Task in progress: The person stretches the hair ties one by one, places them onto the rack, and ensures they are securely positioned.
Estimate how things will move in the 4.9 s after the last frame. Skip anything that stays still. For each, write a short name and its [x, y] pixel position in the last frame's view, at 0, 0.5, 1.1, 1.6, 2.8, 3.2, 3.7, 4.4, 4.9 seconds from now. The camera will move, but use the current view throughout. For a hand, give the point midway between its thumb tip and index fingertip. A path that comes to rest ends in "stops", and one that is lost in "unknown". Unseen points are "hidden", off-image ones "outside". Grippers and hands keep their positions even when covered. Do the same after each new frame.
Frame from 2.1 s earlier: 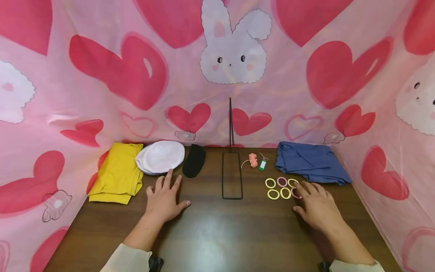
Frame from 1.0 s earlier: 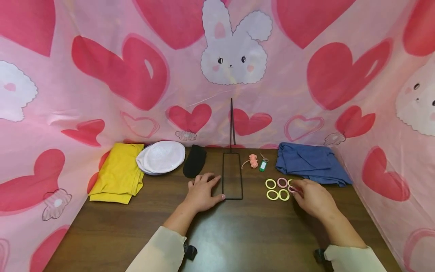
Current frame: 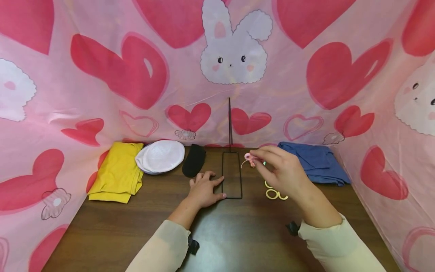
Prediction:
pink hair tie: [250, 157] [238, 146] [233, 135] [232, 122] [234, 104] [230, 105] stops
right hand: [251, 159] [241, 148] [236, 138] [234, 126] [235, 103] [241, 111] [248, 128] [262, 155] [267, 171]

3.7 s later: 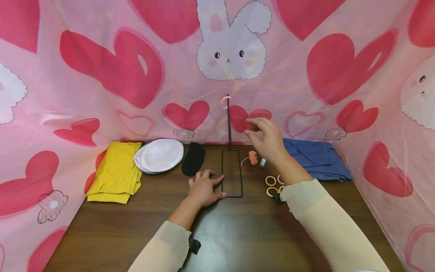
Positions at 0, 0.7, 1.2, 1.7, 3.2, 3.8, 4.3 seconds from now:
yellow hair tie: [271, 181] [271, 181] [271, 181] [271, 181] [263, 176] [253, 165] [242, 156]
right hand: [247, 126] [262, 153] [268, 169] [273, 179] [265, 175] [257, 164] [247, 156]

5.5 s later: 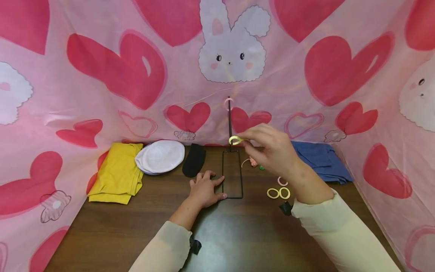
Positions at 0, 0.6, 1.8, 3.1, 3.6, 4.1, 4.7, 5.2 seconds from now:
yellow hair tie: [235, 140] [234, 127] [229, 106] stops
right hand: [240, 141] [238, 129] [234, 106] [257, 146] [269, 161] [280, 174] [284, 178] [281, 179]

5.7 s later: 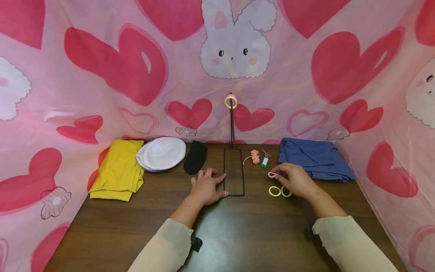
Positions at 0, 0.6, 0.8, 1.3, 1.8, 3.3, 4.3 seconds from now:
pink hair tie: [273, 175] [261, 167] [257, 164] [248, 156] [244, 146] [234, 120] [232, 103]
right hand: [276, 175] [264, 168] [260, 165] [252, 157] [248, 149] [236, 123] [235, 103]

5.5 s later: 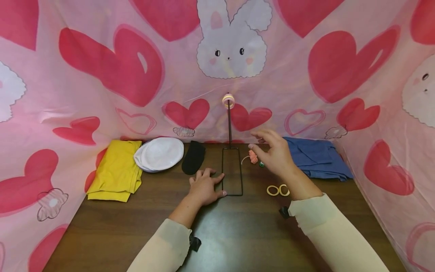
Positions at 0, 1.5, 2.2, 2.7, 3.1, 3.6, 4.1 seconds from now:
yellow hair tie: [273, 190] [273, 190] [271, 187] [265, 184] [258, 180] [250, 170] [241, 160]
right hand: [251, 140] [274, 190] [272, 187] [266, 184] [261, 181] [255, 171] [246, 159]

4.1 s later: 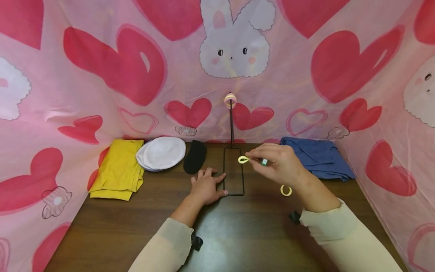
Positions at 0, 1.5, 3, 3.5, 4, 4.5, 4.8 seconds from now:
yellow hair tie: [244, 159] [235, 126] [228, 105] stops
right hand: [249, 159] [239, 128] [236, 111] [242, 126] [251, 144] [259, 163] [266, 173]

